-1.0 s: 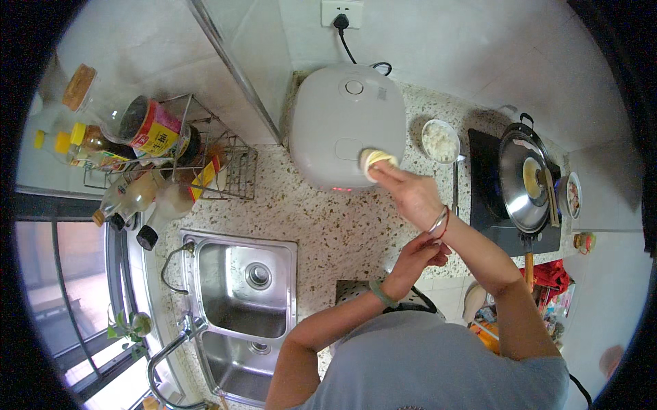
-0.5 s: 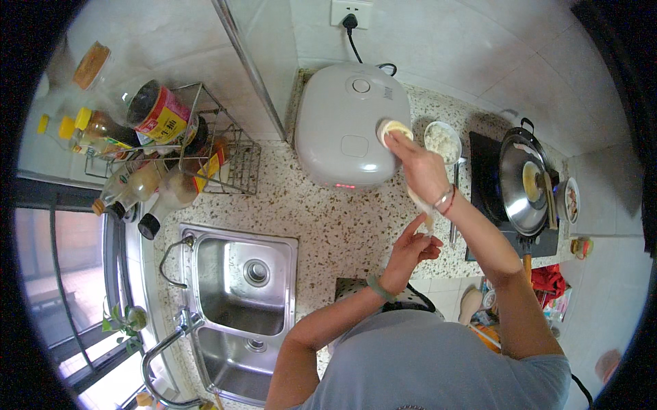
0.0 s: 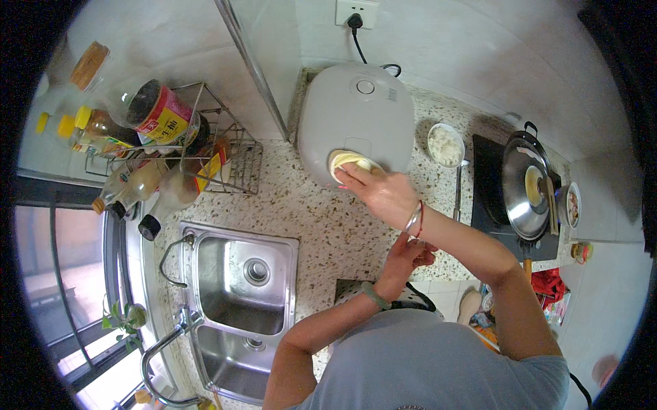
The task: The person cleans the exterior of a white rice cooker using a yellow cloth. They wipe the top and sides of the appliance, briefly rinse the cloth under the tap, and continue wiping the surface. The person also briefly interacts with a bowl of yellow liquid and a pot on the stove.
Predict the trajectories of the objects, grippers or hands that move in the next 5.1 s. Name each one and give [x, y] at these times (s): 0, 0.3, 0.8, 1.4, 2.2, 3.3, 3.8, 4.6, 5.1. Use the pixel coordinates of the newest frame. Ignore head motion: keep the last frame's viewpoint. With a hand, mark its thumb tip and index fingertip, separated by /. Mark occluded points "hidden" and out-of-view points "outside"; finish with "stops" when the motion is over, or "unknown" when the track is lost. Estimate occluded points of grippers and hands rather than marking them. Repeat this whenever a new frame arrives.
yellow and white cloth: [350, 161] [317, 136] [365, 168] [409, 116] [415, 138] [399, 156] [409, 116] [405, 160] [401, 166]
left hand: [423, 241]/[427, 233] [409, 228]/[416, 220] [438, 245]/[445, 238] [441, 227]/[441, 213] [433, 246]/[436, 235] [427, 257]/[432, 249] [435, 237]/[440, 225] [416, 254]/[424, 252] [416, 258]/[424, 257]
right hand: [365, 188]/[342, 172] [329, 163]/[312, 148] [381, 193]/[361, 181] [414, 149]/[405, 121] [411, 160]/[410, 139] [404, 193]/[396, 163] [414, 152]/[405, 124] [409, 191]/[405, 162] [407, 194]/[400, 167]

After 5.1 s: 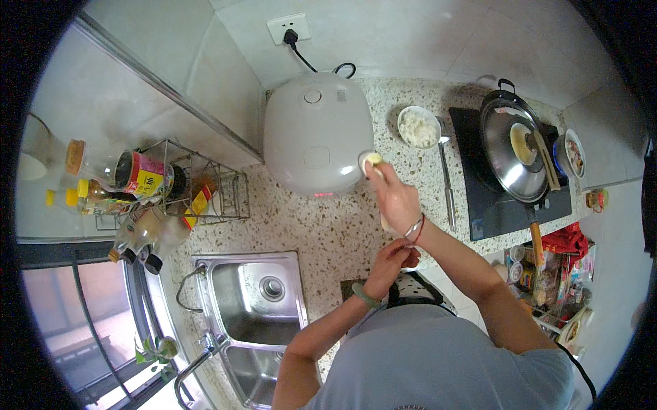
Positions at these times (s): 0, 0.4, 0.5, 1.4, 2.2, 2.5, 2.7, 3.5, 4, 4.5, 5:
yellow and white cloth: [371, 160] [404, 183] [406, 186] [393, 215] [393, 241] [366, 240] [374, 257] [389, 195] [346, 175] [347, 213] [420, 233]
left hand: [408, 247]/[418, 244] [391, 241]/[390, 224] [387, 239]/[385, 221] [397, 230]/[402, 217] [377, 218]/[389, 205] [346, 220]/[355, 207] [370, 239]/[370, 227] [400, 213]/[393, 187] [344, 189]/[342, 162] [344, 219]/[347, 197] [416, 230]/[427, 217]
right hand: [384, 186]/[367, 162] [412, 163]/[394, 147] [418, 169]/[398, 153] [386, 202]/[377, 185] [340, 186]/[317, 175] [293, 189]/[278, 178] [301, 227]/[288, 225] [349, 132]/[330, 121] [292, 115]/[284, 113] [282, 173]/[278, 173] [383, 178]/[370, 175]

